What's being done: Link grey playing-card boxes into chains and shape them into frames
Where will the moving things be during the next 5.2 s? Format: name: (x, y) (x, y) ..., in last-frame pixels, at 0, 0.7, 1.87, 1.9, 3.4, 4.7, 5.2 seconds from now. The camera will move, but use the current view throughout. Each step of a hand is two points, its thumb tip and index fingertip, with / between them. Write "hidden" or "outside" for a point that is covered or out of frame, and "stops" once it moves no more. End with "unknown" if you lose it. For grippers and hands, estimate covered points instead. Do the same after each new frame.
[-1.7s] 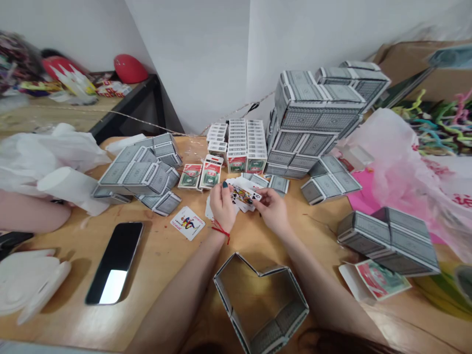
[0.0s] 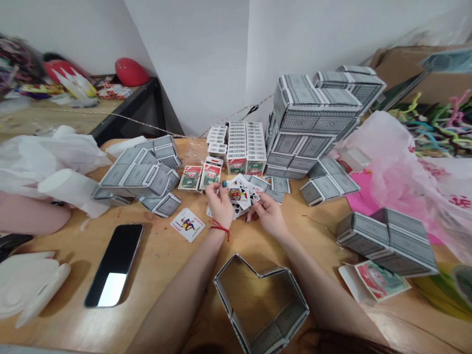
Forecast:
playing cards with court-card faces: (243, 194) (252, 185) (254, 192) (254, 192) (254, 195) stops
left hand: (224, 185)/(221, 187) (242, 191)/(237, 191) (247, 195)/(244, 198) (247, 195)/(244, 198) (244, 193)/(247, 191) (245, 198)/(249, 193) (251, 200)/(252, 195)
right hand: (252, 200)/(248, 200) (263, 190)/(262, 198) (260, 193)/(259, 194) (259, 194)/(259, 194) (258, 195)/(257, 195) stops

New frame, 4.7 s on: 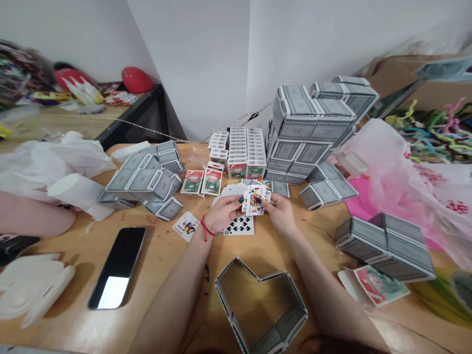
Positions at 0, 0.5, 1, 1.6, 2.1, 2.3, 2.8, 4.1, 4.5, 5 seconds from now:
left hand: (245, 203)/(249, 197) (251, 204)/(253, 199) (252, 203)/(251, 203) (245, 201)/(243, 207) (244, 198)/(242, 213) (244, 199)/(241, 215) (246, 201)/(241, 213) (245, 199)/(247, 194) (246, 198)/(247, 192) (241, 195)/(240, 192)

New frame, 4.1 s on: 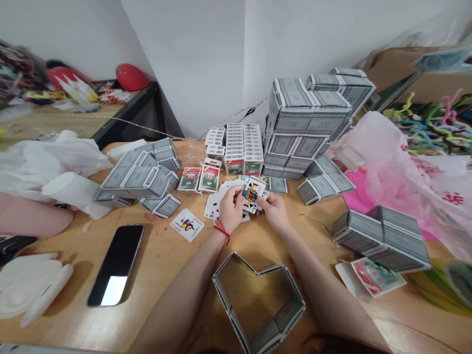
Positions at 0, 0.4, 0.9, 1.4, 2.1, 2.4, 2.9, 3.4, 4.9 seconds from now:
left hand: (242, 195)/(245, 190) (244, 194)/(244, 188) (238, 191)/(237, 188) (240, 195)/(241, 191) (251, 204)/(254, 201) (241, 196)/(241, 188) (245, 200)/(249, 194) (240, 198)/(244, 191) (248, 204)/(255, 196)
right hand: (254, 197)/(256, 202) (256, 194)/(258, 200) (256, 195)/(253, 195) (257, 195)/(255, 197) (261, 195)/(260, 198) (257, 196)/(259, 182) (261, 193)/(259, 186) (259, 194)/(255, 189) (260, 192)/(256, 190)

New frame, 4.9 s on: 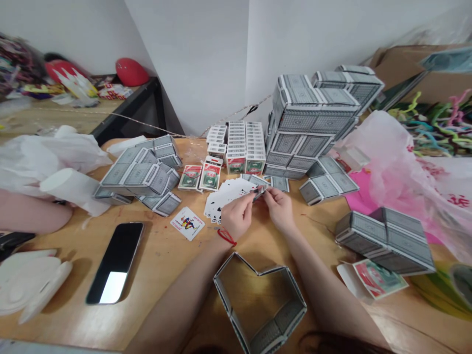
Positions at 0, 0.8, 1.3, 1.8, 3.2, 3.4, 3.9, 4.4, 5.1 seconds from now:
left hand: (250, 203)/(257, 195) (244, 198)/(248, 191) (252, 204)/(258, 198) (254, 209)/(266, 204) (251, 199)/(253, 201) (249, 198)/(252, 198) (253, 203)/(255, 207) unknown
right hand: (262, 192)/(258, 189) (262, 190)/(258, 191) (264, 191)/(260, 194) (264, 195)/(260, 193) (262, 195)/(257, 197) (260, 197)/(257, 201) (263, 198)/(263, 201) (261, 192)/(259, 199) (253, 198)/(258, 210)

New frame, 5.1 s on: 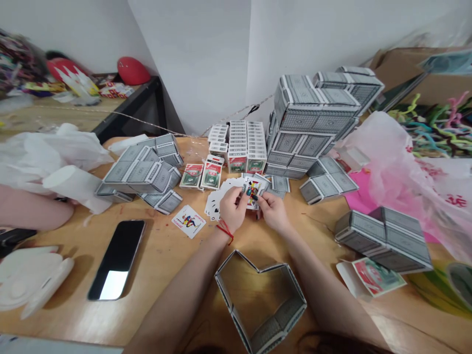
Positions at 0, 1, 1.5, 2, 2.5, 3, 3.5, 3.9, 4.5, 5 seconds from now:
playing cards with court-card faces: (254, 192) (255, 199) (254, 199) (255, 199) (258, 196) (256, 199) stops
left hand: (246, 194)/(247, 198) (249, 194)/(249, 192) (247, 196)/(252, 194) (244, 198)/(256, 194) (248, 195)/(251, 192) (250, 196)/(253, 196) stops
right hand: (254, 196)/(259, 209) (261, 193)/(258, 195) (261, 196)/(254, 196) (265, 194)/(259, 195) (268, 189)/(263, 190) (262, 192)/(257, 194) (260, 193)/(254, 194) stops

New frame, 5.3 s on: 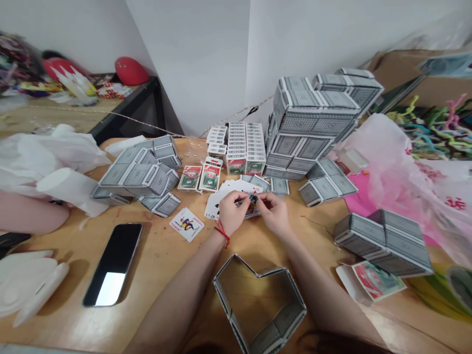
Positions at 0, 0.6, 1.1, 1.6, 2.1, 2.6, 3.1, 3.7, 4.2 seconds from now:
playing cards with court-card faces: (252, 206) (256, 201) (254, 203) (255, 202) (255, 201) (258, 200) (261, 200) (258, 199) (255, 204)
right hand: (257, 199)/(253, 199) (261, 195)/(259, 196) (264, 200)/(258, 199) (267, 197)/(262, 196) (267, 197)/(262, 195) (266, 193)/(264, 195) (267, 192)/(266, 193) (266, 191)/(263, 194) (260, 194)/(257, 201)

